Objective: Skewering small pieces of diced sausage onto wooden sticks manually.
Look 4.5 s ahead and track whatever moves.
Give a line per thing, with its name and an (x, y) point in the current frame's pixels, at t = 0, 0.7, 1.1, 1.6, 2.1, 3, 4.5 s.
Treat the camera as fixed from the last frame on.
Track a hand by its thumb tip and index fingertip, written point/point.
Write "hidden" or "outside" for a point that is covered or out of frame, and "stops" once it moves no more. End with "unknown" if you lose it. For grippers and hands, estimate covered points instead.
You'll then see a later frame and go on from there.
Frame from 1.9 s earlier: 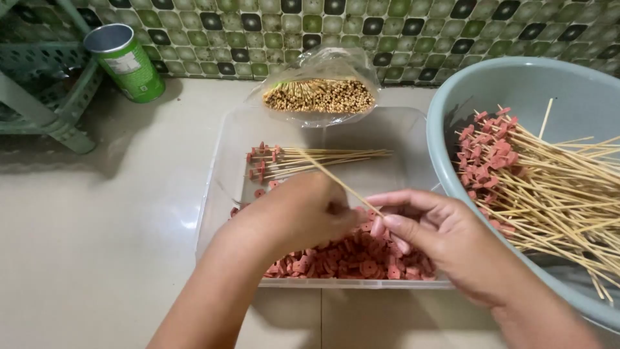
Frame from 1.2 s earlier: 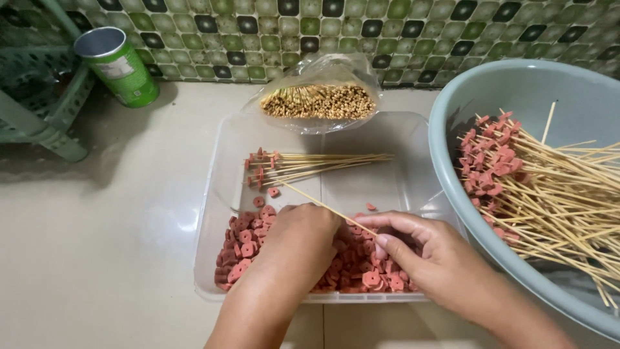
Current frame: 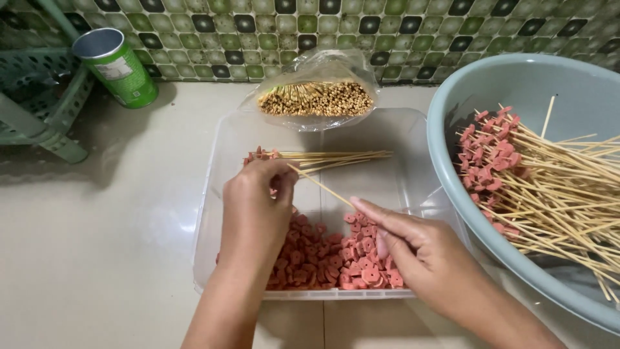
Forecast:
wooden skewer: (337, 196) (336, 205) (338, 202) (347, 204) (346, 207) (342, 209) hidden
pink sausage slice: hidden (288, 174) (291, 172) (299, 178) (307, 184) hidden hidden
left hand: (289, 179)/(294, 169) (285, 176)/(281, 161) (293, 178)/(283, 159) (309, 180)/(305, 167) (304, 177)/(310, 169) (299, 178)/(297, 170) (272, 152)/(277, 151)
right hand: (392, 244)/(354, 205) (391, 248)/(347, 213) (390, 247)/(353, 212) (392, 245)/(355, 210) (389, 246)/(353, 212) (389, 245)/(351, 215) (381, 238)/(364, 213)

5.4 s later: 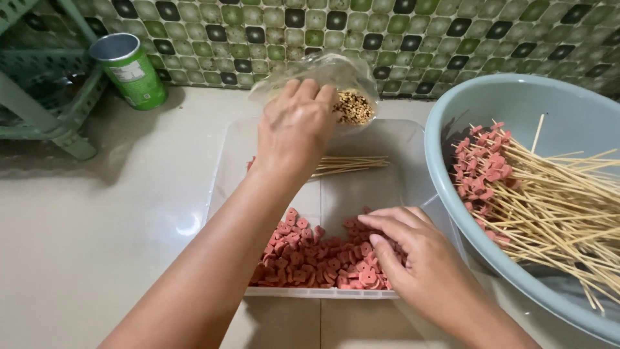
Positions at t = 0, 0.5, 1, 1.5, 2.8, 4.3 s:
wooden skewer: hidden hidden hidden hidden (368, 156) (353, 185)
left hand: (331, 115)/(326, 98) (323, 119)/(326, 113) (323, 111)/(323, 106) (330, 107)/(324, 113) (442, 281)/(440, 263) (341, 251)/(359, 254)
right hand: (379, 241)/(364, 224) (378, 243)/(364, 224) (386, 239)/(374, 223) (389, 235)/(399, 191) (396, 194)/(382, 172) (393, 232)/(375, 209)

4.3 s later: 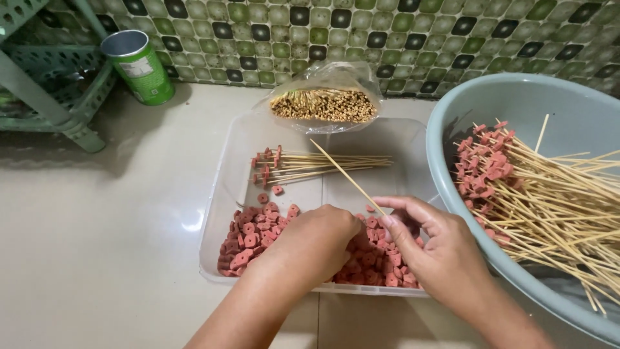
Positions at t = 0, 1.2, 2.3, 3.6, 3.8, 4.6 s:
wooden skewer: (352, 181) (339, 196) (343, 201) hidden hidden hidden
left hand: (339, 247)/(357, 250) (289, 162)/(297, 162) (312, 194)/(304, 147) (275, 162)/(281, 148) (293, 146)/(291, 158) (329, 114)/(332, 122)
right hand: (390, 228)/(373, 205) (381, 236)/(366, 213) (381, 235)/(364, 215) (380, 234)/(369, 215) stops

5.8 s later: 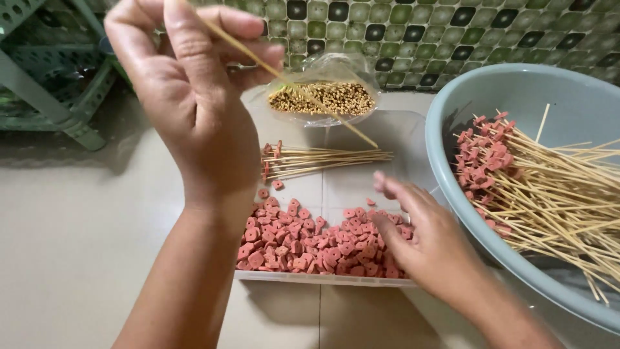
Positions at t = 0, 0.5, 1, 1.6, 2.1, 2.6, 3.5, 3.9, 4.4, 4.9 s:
wooden skewer: (289, 82) (323, 175) (348, 186) (337, 187) (335, 187) (334, 187) (328, 193) (329, 196) (334, 198) (332, 200)
left hand: (180, 12)/(184, 6) (256, 131)/(266, 134) (305, 251)/(325, 232) (278, 215)/(278, 216) (263, 209)/(274, 189) (266, 218)/(274, 210) (275, 171)/(269, 156) (284, 180)/(275, 159) (294, 179)/(292, 172) (301, 190)/(302, 192)
right hand: (373, 213)/(374, 177) (378, 224)/(362, 199) (389, 219)/(374, 204) (385, 222)/(368, 207) (385, 224)/(369, 207) (385, 224)/(369, 208) (381, 231)/(353, 204) (380, 235)/(352, 207) (382, 235)/(355, 208) (376, 230)/(357, 212)

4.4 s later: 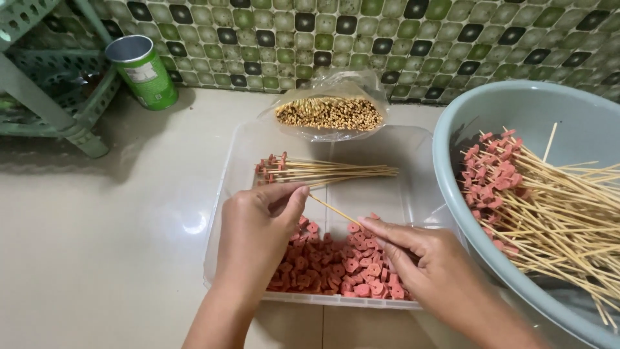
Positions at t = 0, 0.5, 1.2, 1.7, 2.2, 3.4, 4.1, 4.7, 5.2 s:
wooden skewer: (344, 215) (342, 218) (335, 174) (348, 184) stops
wooden skewer: hidden hidden hidden hidden hidden hidden hidden (268, 140) (323, 205)
left hand: (303, 194)/(301, 186) (309, 204)/(309, 205) (275, 158)/(276, 158) (325, 121)/(333, 128) (337, 110)/(328, 118) (321, 124)/(330, 115) (354, 126)/(357, 124) (174, 159)/(182, 155) (250, 171)/(261, 178)
right hand: (391, 253)/(363, 224) (386, 247)/(366, 228) (388, 240)/(374, 219) (392, 247)/(370, 231) (390, 247)/(375, 232) (389, 248)/(373, 234) (392, 251)/(375, 234) (389, 249)/(368, 227) (384, 247)/(372, 204)

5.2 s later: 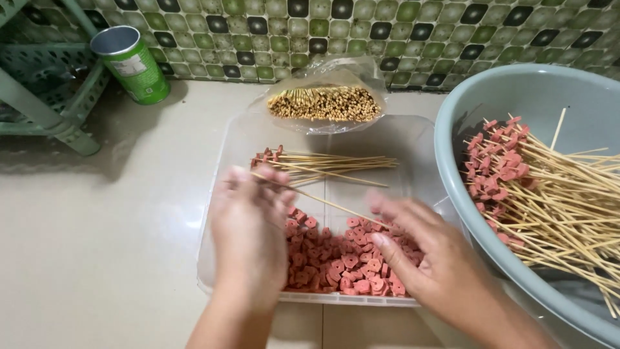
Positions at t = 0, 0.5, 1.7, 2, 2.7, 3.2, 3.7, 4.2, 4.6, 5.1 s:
wooden skewer: (318, 199) (334, 198) (341, 207) (342, 207) (340, 207) (340, 208) stops
left hand: (241, 166)/(253, 173) (274, 167)/(274, 188) (274, 181)/(275, 180) (272, 176)/(271, 179) (281, 147)/(268, 169) (272, 173)/(271, 177) (270, 181)/(271, 181) (270, 252)/(290, 208) (287, 187)/(288, 162) (292, 182)/(281, 161)
right hand: (381, 241)/(368, 197) (392, 240)/(371, 220) (388, 239)/(370, 225) (388, 241)/(370, 224) (388, 241)/(373, 223) (388, 241)/(371, 224) (389, 242)/(372, 224) (388, 244)/(372, 228) (389, 245)/(368, 224) (390, 244)/(367, 220)

